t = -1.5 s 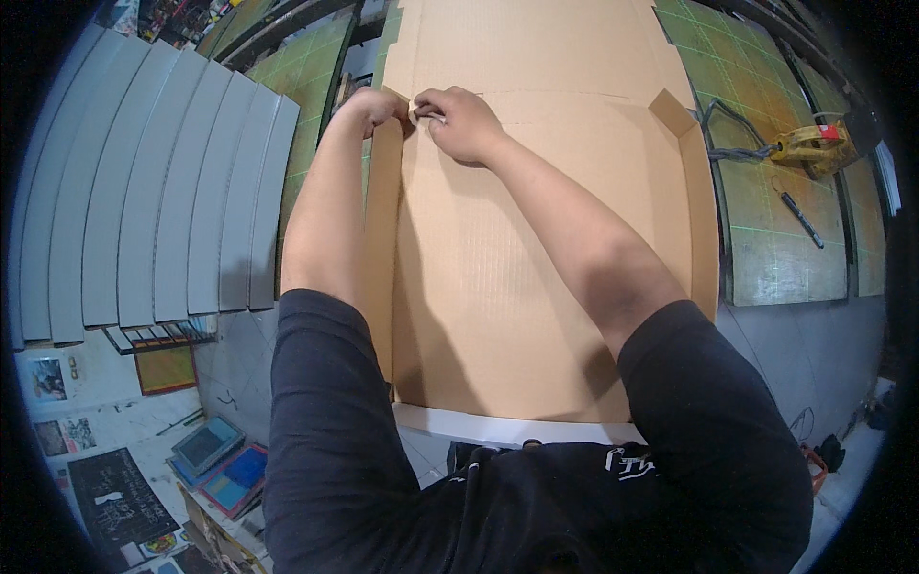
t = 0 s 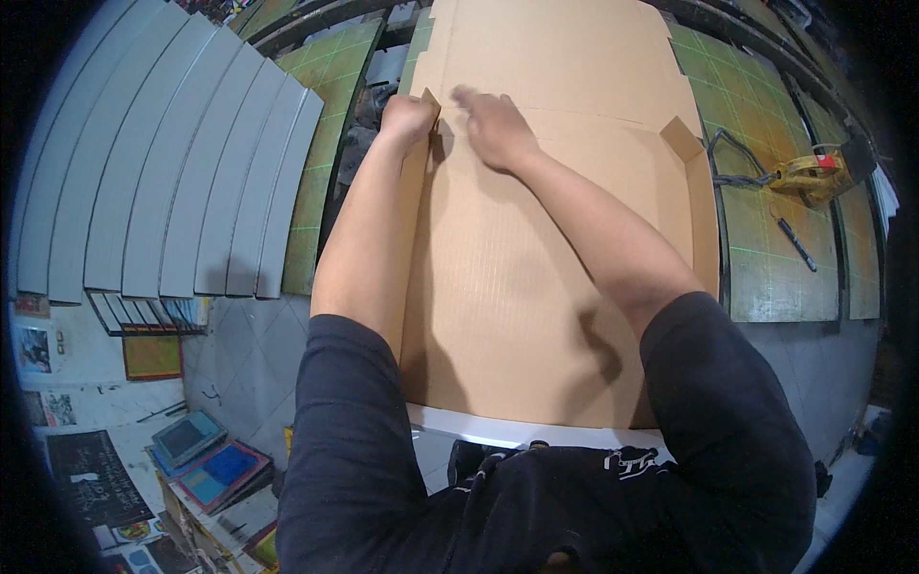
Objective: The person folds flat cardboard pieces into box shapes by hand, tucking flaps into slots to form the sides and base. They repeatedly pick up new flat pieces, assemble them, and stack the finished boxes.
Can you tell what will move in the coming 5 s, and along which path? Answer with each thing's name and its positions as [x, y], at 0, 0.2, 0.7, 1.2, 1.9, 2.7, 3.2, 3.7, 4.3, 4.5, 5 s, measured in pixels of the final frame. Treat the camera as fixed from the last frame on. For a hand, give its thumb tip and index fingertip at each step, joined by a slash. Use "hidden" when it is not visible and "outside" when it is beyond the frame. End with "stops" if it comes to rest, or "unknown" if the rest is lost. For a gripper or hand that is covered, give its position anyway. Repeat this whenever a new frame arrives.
assembled white cardboard pizza box: [557, 208] [553, 213] [548, 205] [556, 198] [542, 131] [594, 116] [581, 167] [573, 170] [565, 167] [564, 167] [547, 153]
left hand: [431, 105]/[432, 118] [432, 122]/[441, 120] [441, 114]/[454, 122] [439, 86]/[417, 87] [345, 5]/outside [533, 14]/outside unknown
right hand: [475, 115]/[460, 92] [486, 106]/[474, 85] [490, 95]/[483, 81] [681, 102]/[688, 102] [734, 11]/outside [739, 12]/[736, 6] [717, 85]/[716, 83] [720, 91]/[719, 89] [754, 67]/[713, 55] [761, 83]/[712, 57] [761, 51]/[710, 25]

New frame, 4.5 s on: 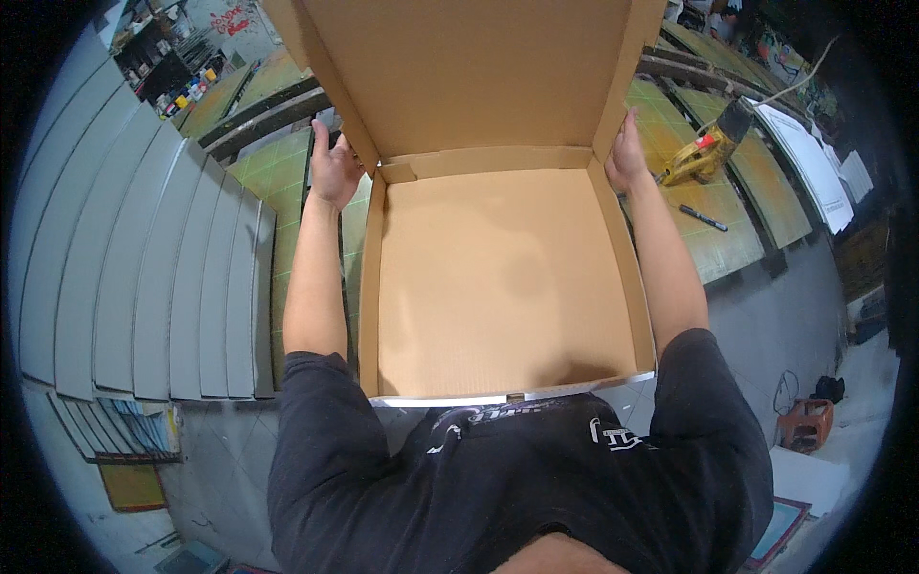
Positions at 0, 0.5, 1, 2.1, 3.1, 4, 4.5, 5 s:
assembled white cardboard pizza box: [495, 230] [480, 221] [481, 243] [481, 300] [484, 279] [480, 281] [474, 263] [474, 249]
left hand: [312, 120]/[367, 116] [307, 28]/[356, 44] [284, 130]/[346, 143] [363, 237]/[348, 241] [334, 310]/[328, 312] [376, 361]/[386, 316] [401, 353]/[356, 286] [394, 330]/[343, 275]
right hand: [634, 108]/[592, 101] [629, 82]/[586, 75] [610, 128]/[581, 126] [590, 230]/[601, 207] [597, 253]/[605, 234] [608, 319]/[562, 292] [595, 309]/[591, 253] [588, 288]/[602, 245]

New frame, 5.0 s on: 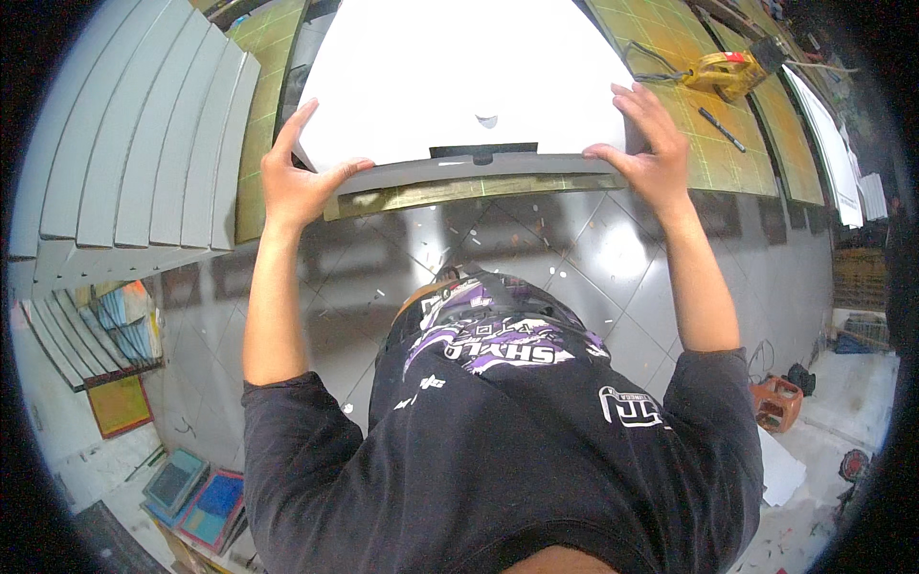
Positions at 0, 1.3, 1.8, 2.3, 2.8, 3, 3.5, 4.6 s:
assembled white cardboard pizza box: [467, 75] [462, 71] [486, 63] stops
flat white and brown cardboard box blank: [781, 466] [781, 466] [781, 466] [781, 466] [781, 466] [781, 466] [781, 466] [826, 445]
left hand: [365, 163]/[315, 101] [343, 160]/[331, 131] [381, 152]/[337, 123] [621, 330]/[620, 312] [635, 362]/[631, 353] [628, 323]/[621, 320] [747, 379]/[742, 371] [792, 401]/[789, 397]
right hand: [594, 146]/[616, 99] [571, 161]/[588, 129] [579, 173]/[604, 136] [646, 378]/[667, 373] [623, 474]/[627, 478] [656, 465]/[651, 467] [717, 474]/[717, 482] [791, 462]/[790, 465]

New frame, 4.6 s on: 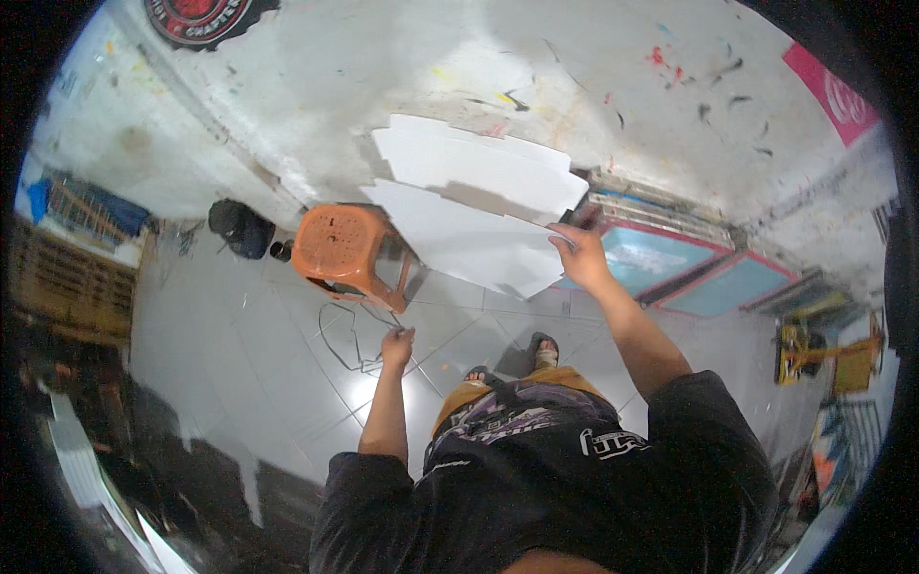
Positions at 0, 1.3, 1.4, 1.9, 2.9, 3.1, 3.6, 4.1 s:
flat white and brown cardboard box blank: [471, 241] [619, 366] [626, 376] [730, 494] [758, 453] [765, 460] [770, 470] [748, 482]
left hand: [411, 326]/[406, 328] [567, 369]/[555, 339] [580, 386]/[572, 354] [668, 555]/[702, 531] [787, 458]/[784, 455] [788, 466]/[787, 463] [792, 477]/[793, 474] [783, 477]/[782, 476]
right hand: [553, 238]/[552, 226] [717, 436]/[724, 423] [722, 448]/[730, 436] outside [740, 561]/[731, 570] [761, 571]/outside [758, 570]/outside unknown

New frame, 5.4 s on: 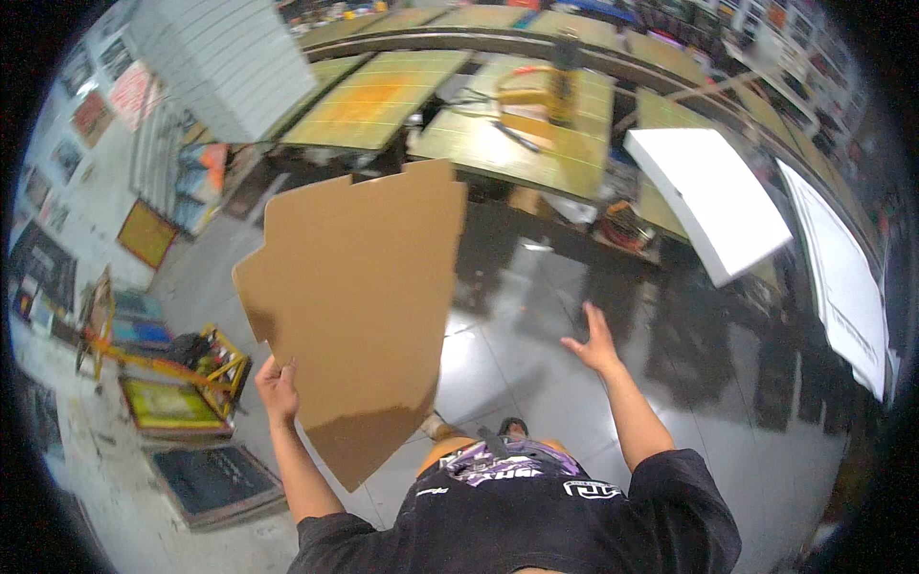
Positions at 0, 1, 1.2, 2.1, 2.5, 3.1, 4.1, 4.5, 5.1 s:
flat white and brown cardboard box blank: [359, 301] [335, 179] [323, 158] [306, 175] [309, 174] [346, 185] [304, 178] [299, 158] [316, 160]
left hand: [288, 362]/[290, 350] [223, 292]/[252, 300] [242, 245]/[282, 231] [295, 227]/[311, 229] [302, 227]/[316, 232] [300, 234]/[293, 222] [245, 218]/[262, 207] [252, 198]/[261, 196] [236, 178]/[250, 156]
right hand: [564, 343]/[589, 303] [416, 120]/[414, 124] [412, 89]/[435, 77] [300, 186]/[318, 156] [303, 202]/[327, 178] [377, 227]/[386, 198] [341, 248]/[343, 222] [325, 204]/[330, 200] [331, 194]/[343, 184]

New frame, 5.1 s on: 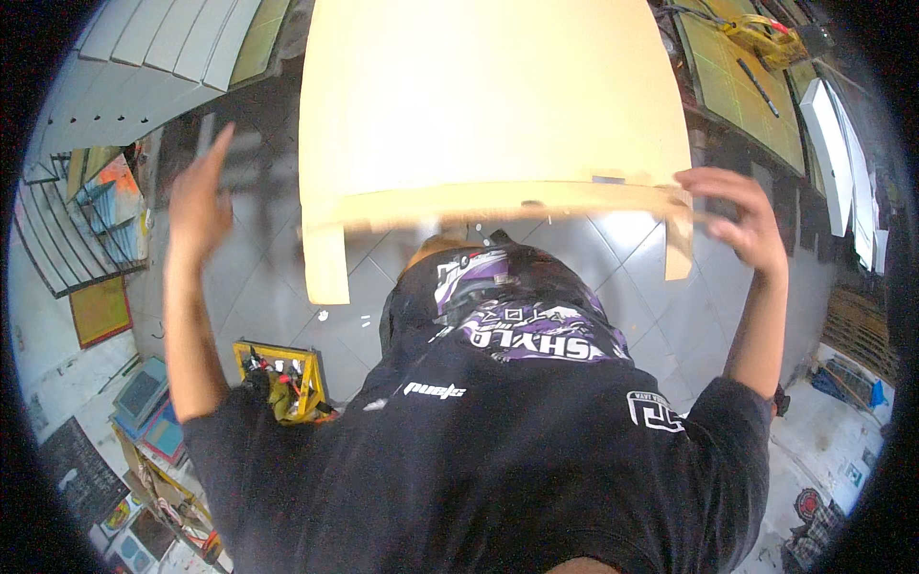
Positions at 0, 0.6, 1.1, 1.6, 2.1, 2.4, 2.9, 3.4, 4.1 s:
flat white and brown cardboard box blank: [488, 86] [484, 97] [471, 111] [463, 84] [454, 73] [449, 89] [446, 94] [456, 99] [454, 98]
left hand: [222, 191]/[232, 129] [304, 177]/[308, 166] [338, 198]/[354, 174] [324, 205]/[293, 146] [326, 188]/[216, 174] [332, 216]/[234, 165] [370, 225]/[306, 170] [349, 216]/[320, 149] [322, 181]/[272, 94]
right hand: [703, 228]/[691, 192] [688, 181]/[676, 173] [631, 206]/[634, 168] [636, 209]/[657, 164] [628, 186]/[708, 154] [685, 195]/[704, 168] [602, 212]/[676, 157] [626, 220]/[638, 142] [605, 202]/[639, 131]

